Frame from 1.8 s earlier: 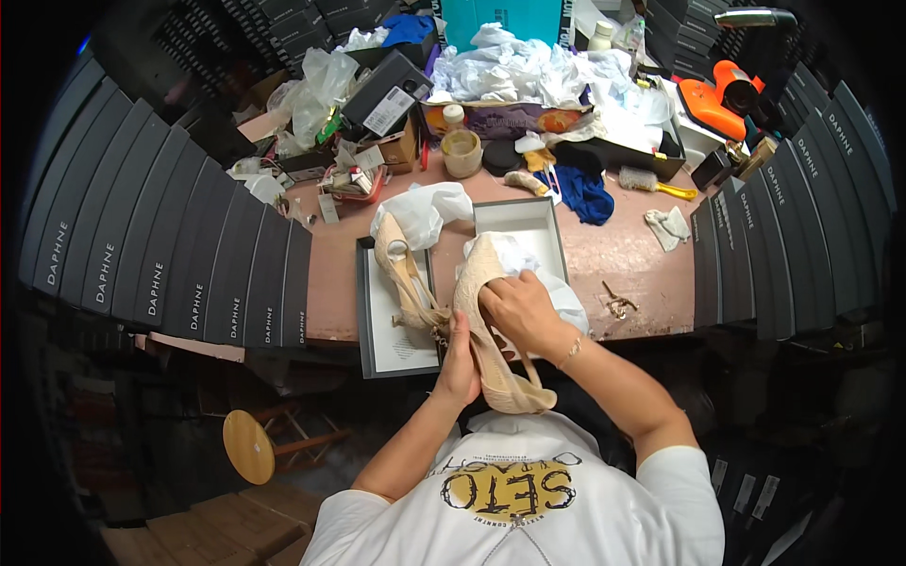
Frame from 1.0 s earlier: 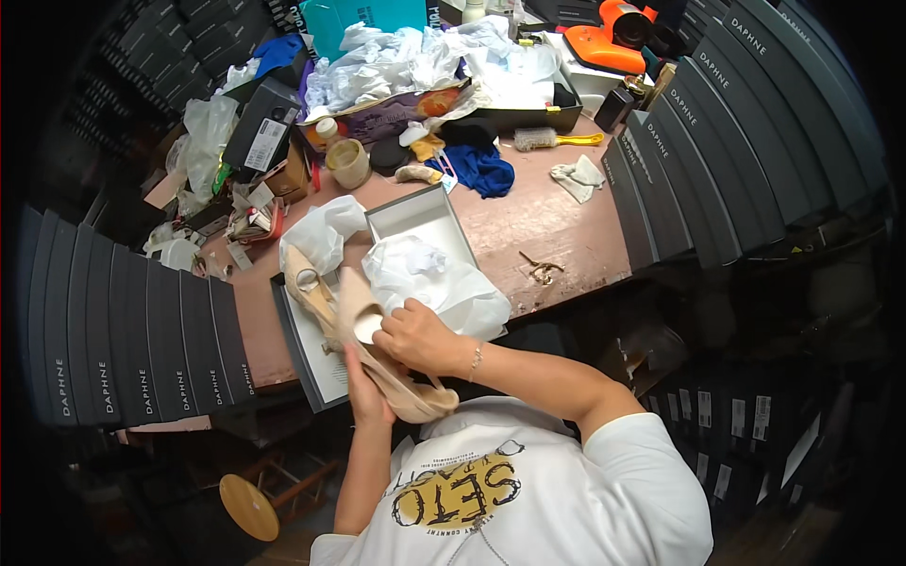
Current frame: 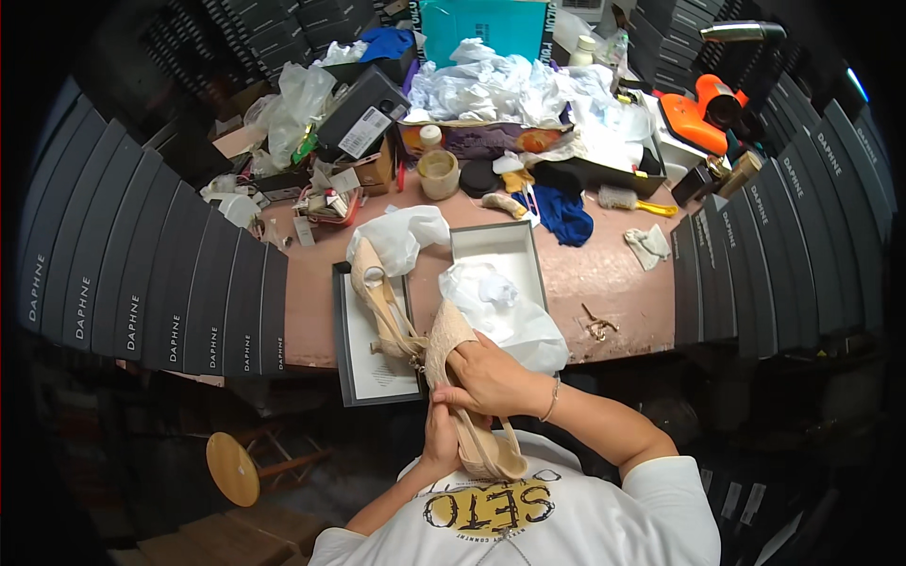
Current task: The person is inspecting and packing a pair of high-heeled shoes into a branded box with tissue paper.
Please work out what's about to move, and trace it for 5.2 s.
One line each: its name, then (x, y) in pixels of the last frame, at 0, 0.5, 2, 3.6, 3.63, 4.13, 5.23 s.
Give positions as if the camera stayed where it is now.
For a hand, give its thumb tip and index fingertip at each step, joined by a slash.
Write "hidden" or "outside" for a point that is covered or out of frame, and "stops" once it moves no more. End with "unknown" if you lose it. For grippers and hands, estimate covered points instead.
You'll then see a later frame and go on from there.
beige pointed high-heeled shoe: (467, 393) (426, 381) (459, 388) (490, 346) (495, 344) (494, 324) (490, 328)
crumpled tissue paper wad: (493, 290) (461, 271) hidden (495, 301) (499, 297) (499, 289) (495, 306)
beige ankle strap with pearl chain: (597, 325) (597, 325) (597, 325) (597, 325) (597, 325) (597, 325) (524, 355)
left hand: (436, 386)/(466, 389) (388, 371)/(432, 376) (404, 369)/(458, 356) (450, 338)/(500, 348) (456, 332)/(504, 340) (459, 378)/(464, 361) (502, 380)/(502, 355)
right hand: (435, 397)/(450, 361) (477, 264)/(477, 261) (465, 397)/(451, 388) (505, 305)/(495, 244) (512, 298)/(503, 233) (516, 288)/(529, 241) (541, 343)/(535, 338)

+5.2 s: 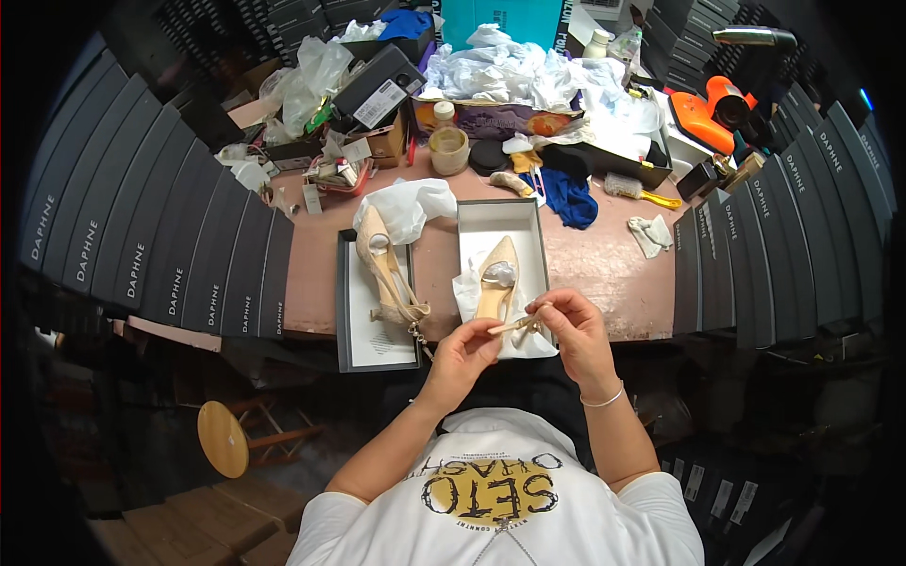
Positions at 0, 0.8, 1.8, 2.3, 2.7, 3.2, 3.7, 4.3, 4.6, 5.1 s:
beige ankle strap with pearl chain: (524, 324) (499, 346) (490, 371) (472, 341) (456, 337) (463, 342) (462, 348) (465, 353) (473, 370) (460, 347)
left hand: (501, 348)/(502, 324) (500, 362)/(502, 343) (471, 358)/(483, 356) (455, 332)/(455, 328) (442, 330)/(436, 325) (451, 340)/(448, 335) (450, 339)/(448, 330) (453, 343)/(454, 335) (466, 364)/(472, 362) (427, 318)/(430, 312)
right hand: (541, 310)/(535, 305) (493, 355)/(499, 338) (492, 390)/(491, 378) (504, 367)/(500, 373) (495, 358)/(496, 382) (461, 377)/(472, 334) (468, 369)/(470, 364) (484, 364)/(485, 362) (492, 371)/(485, 358) (489, 370)/(493, 361)

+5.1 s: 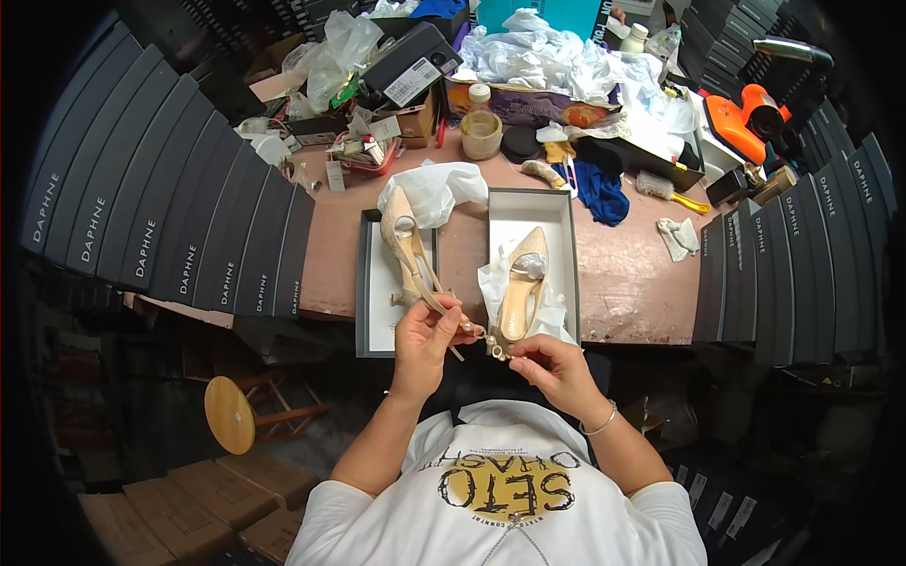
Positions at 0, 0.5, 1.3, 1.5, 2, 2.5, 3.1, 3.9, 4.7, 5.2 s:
beige ankle strap with pearl chain: (486, 341) (479, 347) (454, 333) (449, 329) (456, 340) (454, 347) (468, 332) (555, 354) (510, 346) (517, 338)
left hand: (454, 310)/(458, 303) (454, 313)/(458, 305) (416, 296)/(419, 289) (429, 304)/(432, 295) (420, 305)/(423, 296) (412, 303)/(415, 297) (409, 303)/(422, 293) (518, 374)/(522, 362) (499, 353)/(498, 337) (503, 341)/(500, 334)
right hand: (513, 366)/(518, 357) (511, 354)/(509, 352) (499, 370)/(497, 343) (473, 363)/(480, 326) (468, 365)/(462, 333) (479, 358)/(473, 353) (541, 363)/(527, 359) (564, 353)/(555, 344) (518, 354)/(520, 347) (514, 349)/(521, 330)

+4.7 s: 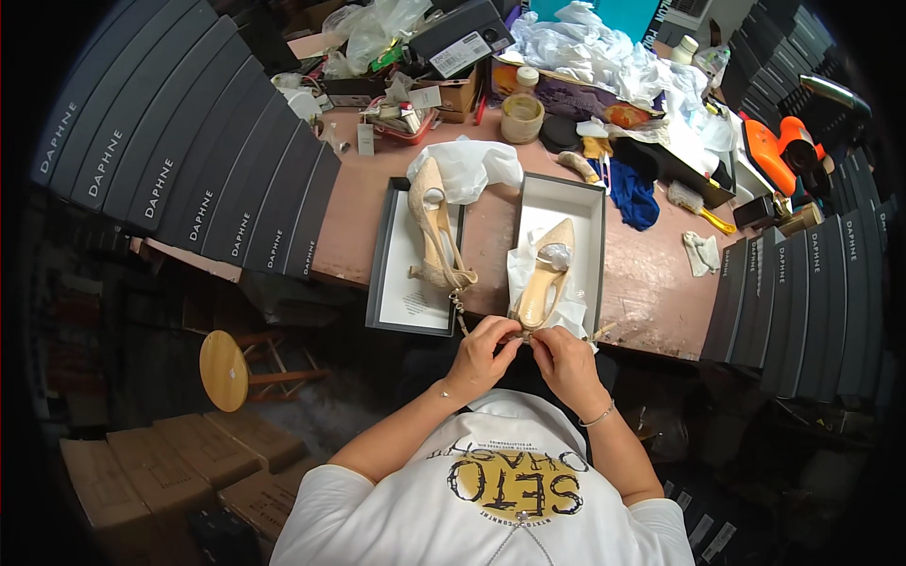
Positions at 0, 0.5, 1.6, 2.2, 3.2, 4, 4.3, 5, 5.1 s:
beige ankle strap with pearl chain: (527, 335) (535, 328) (526, 307) (546, 311) (551, 328) stops
red-handled thread snips: (604, 170) (604, 170) (604, 170) (604, 170) (605, 167) (580, 351) (564, 346) stops
left hand: (515, 341)/(516, 325) (521, 329)/(518, 322) (496, 279)/(502, 275) (486, 285)/(492, 273) (508, 326)/(520, 324) (534, 334)/(545, 308) (535, 339)/(547, 307) unknown
right hand: (535, 344)/(537, 338) (531, 339)/(541, 320) (552, 291)/(541, 264) (536, 319)/(548, 297) (610, 175)/(613, 173) (569, 367)/(581, 345) (558, 358)/(572, 337) stops

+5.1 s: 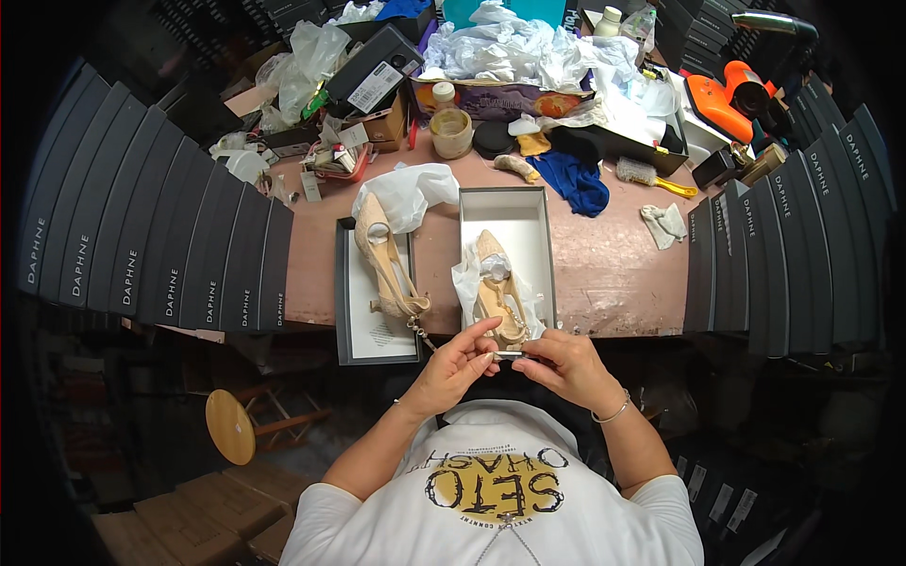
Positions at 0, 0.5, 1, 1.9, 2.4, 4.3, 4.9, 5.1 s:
beige pointed high-heeled shoe: (497, 290) (497, 290) (497, 290) (511, 299) (498, 305) (461, 330) (470, 334) (496, 346)
beige ankle strap with pearl chain: (510, 337) (510, 336) (509, 338) hidden hidden hidden hidden (550, 337)
red-handled thread snips: (517, 355) (513, 355) (577, 265) (595, 239) stops
left hand: (488, 358)/(497, 321) (486, 353)/(494, 319) (478, 346)/(487, 320) (435, 282)/(473, 270) (428, 297)/(458, 284) (397, 337)/(425, 314) (400, 333)/(427, 311) (400, 323)/(447, 306)
right hand: (519, 369)/(527, 351) (516, 369)/(526, 354) (566, 280)/(584, 253) (602, 325)/(573, 313) (582, 322)/(558, 315) (549, 339)/(523, 337) (568, 325)/(538, 329) (593, 338)/(568, 326)

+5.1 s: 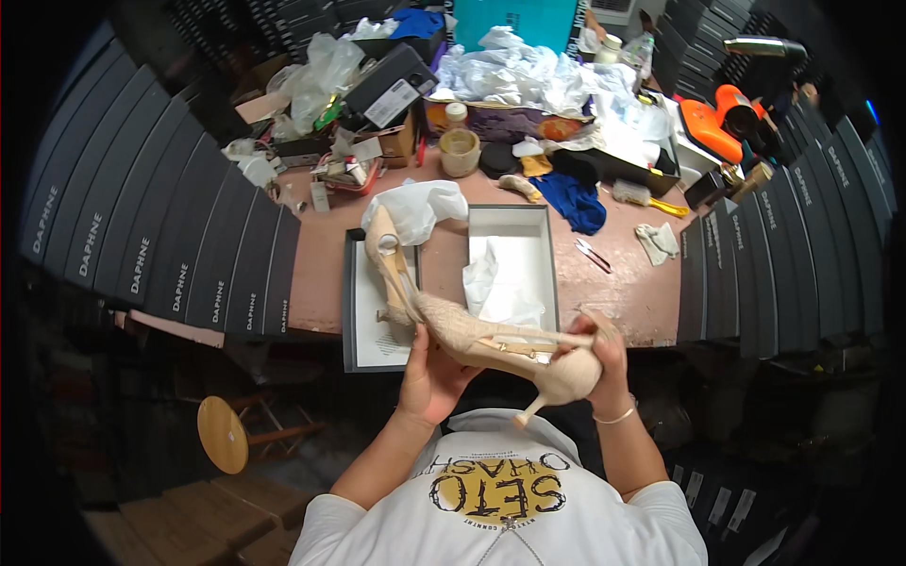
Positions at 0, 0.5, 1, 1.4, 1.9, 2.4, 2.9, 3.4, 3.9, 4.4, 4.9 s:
beige pointed high-heeled shoe: (507, 350) (502, 347) (602, 295) (610, 335) (558, 342) (591, 293) (535, 300) (563, 299) (525, 334) (538, 289) (543, 252)
beige ankle strap with pearl chain: (559, 340) (551, 405) (635, 382) (698, 358) (612, 345) (664, 308) hidden hidden hidden hidden hidden
white shoe dust bag: (500, 293) (500, 293) (509, 202) (512, 205) (483, 269) (524, 271) (514, 268) (543, 283) (501, 342) (522, 292) (543, 265)
left hand: (416, 326)/(459, 313) (434, 308)/(447, 300) (454, 179)/(449, 182) (466, 231)/(473, 211) (459, 307)/(457, 275) (498, 294)/(495, 278) (515, 301)/(518, 282) (512, 339)/(524, 327) (428, 268)/(432, 262) (504, 369)/(521, 349) (525, 374)/(479, 289)
right hand: (599, 339)/(574, 331) (538, 424)/(526, 385) (665, 338)/(633, 315) (709, 370)/(660, 357) (591, 353)/(570, 341) (661, 314)/(627, 299) (590, 315)/(561, 301) (600, 311)/(575, 287) (570, 379)/(546, 350) (518, 349)/(527, 329) (514, 280)/(515, 243)

